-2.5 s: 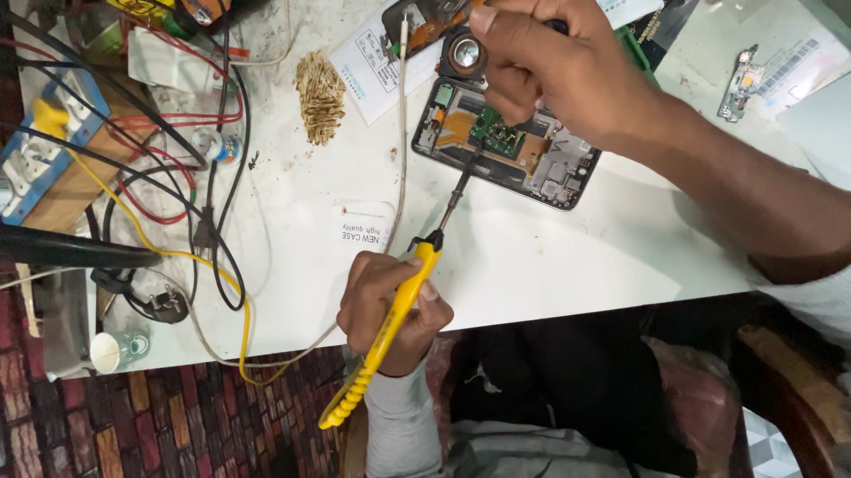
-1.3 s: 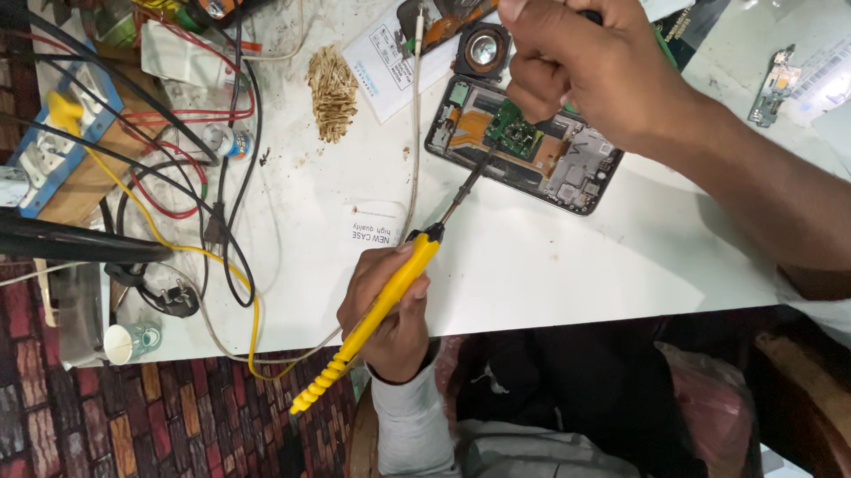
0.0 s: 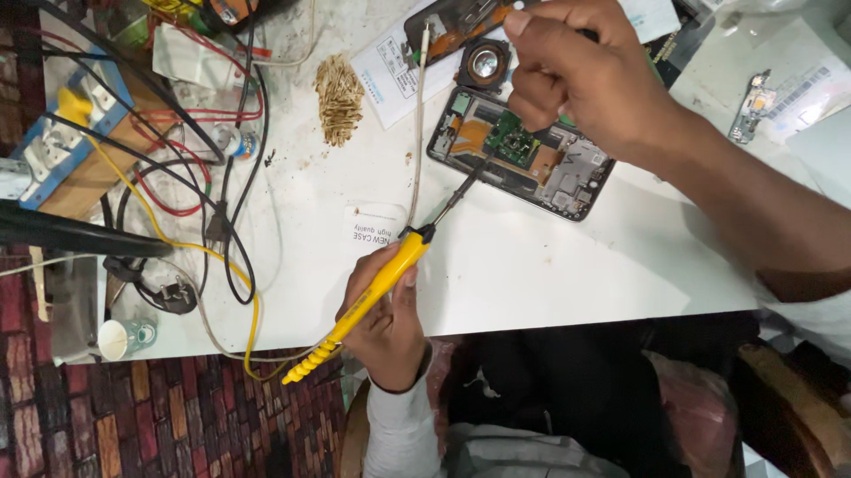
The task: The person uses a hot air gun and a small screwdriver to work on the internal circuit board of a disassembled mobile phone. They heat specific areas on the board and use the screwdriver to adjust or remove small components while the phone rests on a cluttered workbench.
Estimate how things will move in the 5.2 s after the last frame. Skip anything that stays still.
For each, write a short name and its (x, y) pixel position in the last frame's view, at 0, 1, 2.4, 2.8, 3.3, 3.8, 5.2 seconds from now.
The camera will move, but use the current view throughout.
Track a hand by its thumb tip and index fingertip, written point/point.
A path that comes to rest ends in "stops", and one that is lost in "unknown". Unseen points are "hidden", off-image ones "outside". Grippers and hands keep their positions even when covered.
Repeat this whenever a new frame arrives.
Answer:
yellow soldering iron: (395, 268) (405, 278) (414, 286) (398, 278) (272, 253) (273, 230) (415, 292)
left hand: (408, 269)/(393, 247) (416, 275)/(403, 257) (428, 275)/(417, 261) (410, 277)/(394, 257) (291, 249)/(266, 232) (291, 222)/(275, 205) (427, 283)/(411, 264)
right hand: (519, 29)/(563, 77) (518, 28)/(565, 88) (519, 31)/(550, 81) (525, 28)/(562, 83) (518, 31)/(570, 81) (520, 34)/(561, 95) (515, 29)/(548, 96)

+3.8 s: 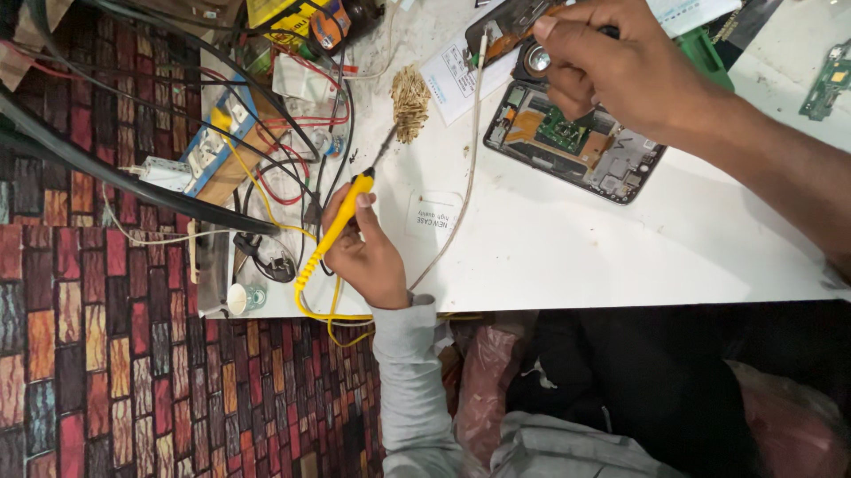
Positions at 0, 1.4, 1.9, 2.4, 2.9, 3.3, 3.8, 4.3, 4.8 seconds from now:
yellow soldering iron: (348, 207) (459, 262) (464, 256) (462, 250) (466, 255) (451, 255) (455, 254) stops
small black-handled screwdriver: (608, 33) (599, 34) (595, 30) (596, 19) (598, 23) (602, 22) (597, 26) stops
left hand: (362, 201)/(351, 187) (470, 255)/(456, 237) (473, 252)/(460, 233) (475, 247)/(466, 225) (478, 249)/(470, 231) (467, 249)/(457, 230) stops
right hand: (540, 33)/(580, 81) (533, 29)/(567, 83) (533, 26)/(570, 78) (535, 13)/(568, 63) (537, 18)/(570, 67) (538, 16)/(569, 69) (534, 19)/(570, 75) (535, 20)/(567, 78) (536, 21)/(564, 79)

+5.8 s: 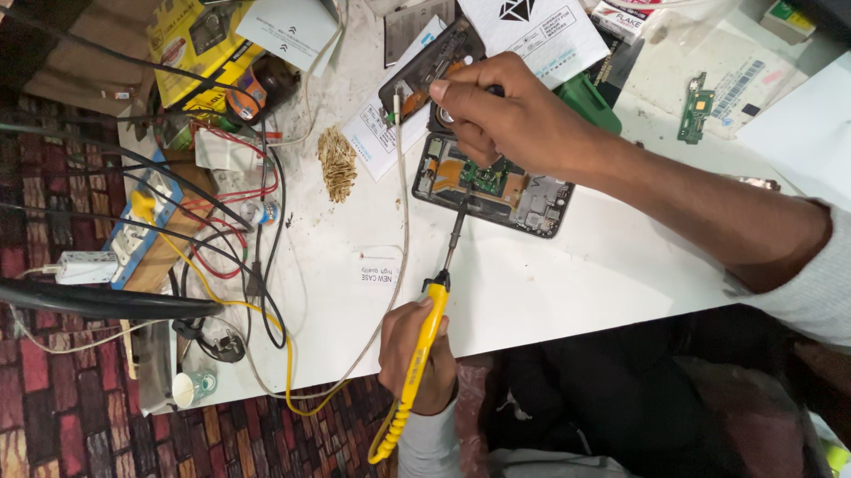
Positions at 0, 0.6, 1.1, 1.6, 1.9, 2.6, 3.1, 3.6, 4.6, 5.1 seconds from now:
yellow soldering iron: (429, 328) (427, 326) (426, 324) (423, 317) (396, 294) (370, 257) (392, 286) (440, 316) (444, 323) (440, 316)
left hand: (442, 309)/(424, 300) (442, 309)/(421, 300) (438, 308)/(422, 299) (433, 303)/(420, 288) (413, 287)/(399, 263) (397, 254)/(385, 230) (414, 278)/(399, 252) (452, 302)/(433, 283) stops

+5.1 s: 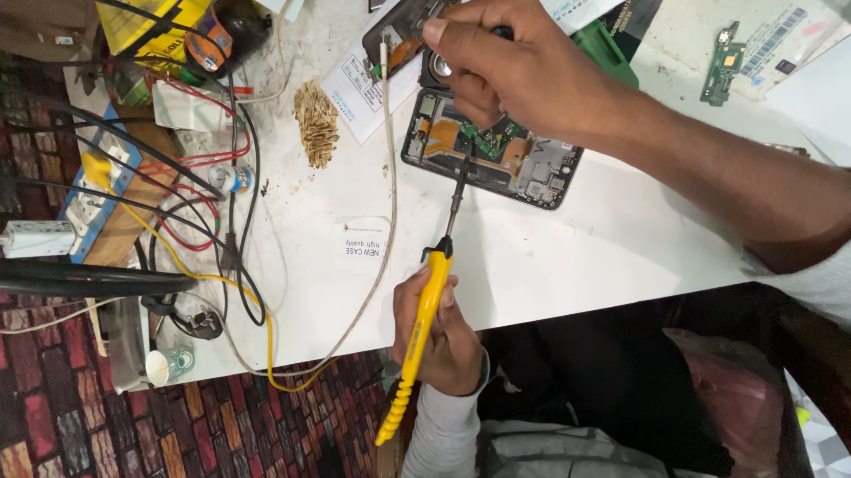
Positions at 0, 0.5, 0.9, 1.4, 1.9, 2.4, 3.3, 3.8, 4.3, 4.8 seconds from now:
yellow soldering iron: (429, 297) (415, 290) (397, 282) (390, 296) stops
small black-handled screwdriver: (503, 33) (500, 31) (502, 32) (512, 40) hidden hidden (527, 39) (523, 45) (519, 50) (515, 62)
left hand: (441, 284)/(425, 267) (431, 280)/(411, 260) (412, 275)/(396, 255) (401, 289)/(386, 270) (410, 287)/(392, 268) (409, 288)/(392, 269) stops
right hand: (432, 32)/(471, 80) (429, 33)/(476, 77) (432, 34)/(481, 77) (450, 54)/(503, 87) (473, 48)/(516, 84) (465, 41)/(523, 77) (465, 31)/(503, 85) (473, 35)/(525, 75) (458, 57)/(508, 100) (452, 73)/(505, 110)

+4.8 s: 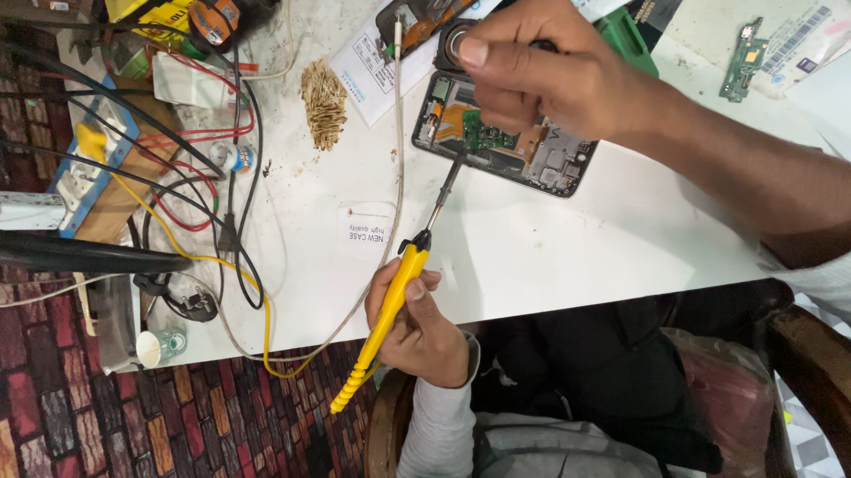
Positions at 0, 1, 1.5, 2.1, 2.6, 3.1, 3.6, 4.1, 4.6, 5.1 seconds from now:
yellow soldering iron: (399, 288) (275, 250) (273, 246) (349, 305) (377, 297) (381, 297) (380, 294) (382, 296) stops
small black-handled screwdriver: (543, 46) (523, 68) (521, 69) (509, 60) (509, 67) (514, 57) (510, 60) stops
left hand: (411, 282)/(394, 261) (287, 235)/(277, 220) (284, 232)/(273, 216) (355, 298)/(337, 279) (390, 287)/(372, 271) (395, 286)/(377, 272) (393, 284)/(376, 271) (397, 285)/(379, 273) stops
right hand: (475, 56)/(527, 97) (456, 75)/(514, 118) (454, 77)/(514, 114) (445, 75)/(498, 112) (441, 71)/(493, 125) (444, 64)/(475, 115) (441, 68)/(490, 116) (438, 71)/(485, 120) (436, 72)/(479, 119) (437, 73)/(487, 120)

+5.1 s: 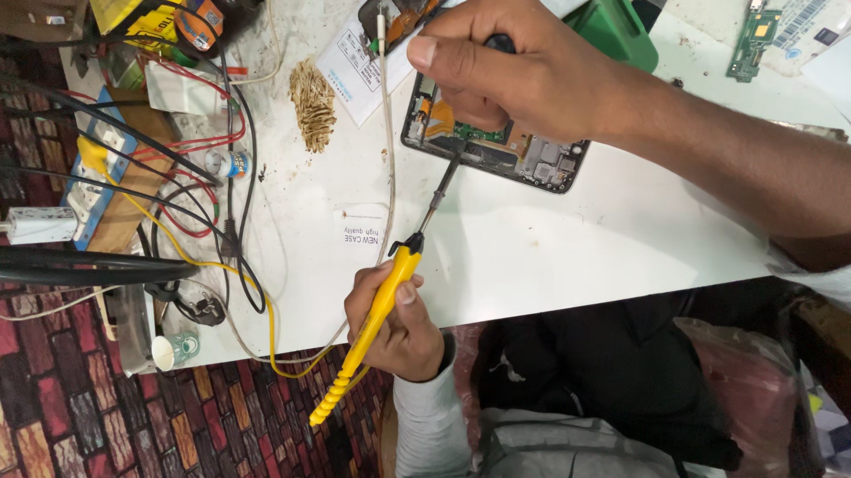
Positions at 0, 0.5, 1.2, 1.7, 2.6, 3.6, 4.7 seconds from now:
yellow soldering iron: (388, 291) (364, 269) (332, 197) (321, 153) (322, 249) (360, 280) (369, 275)
left hand: (401, 283)/(381, 265) (387, 254)/(373, 233) (371, 188)/(364, 173) (369, 147)/(362, 149) (347, 232)/(332, 213) (370, 269)/(359, 251) (384, 260)/(368, 243)

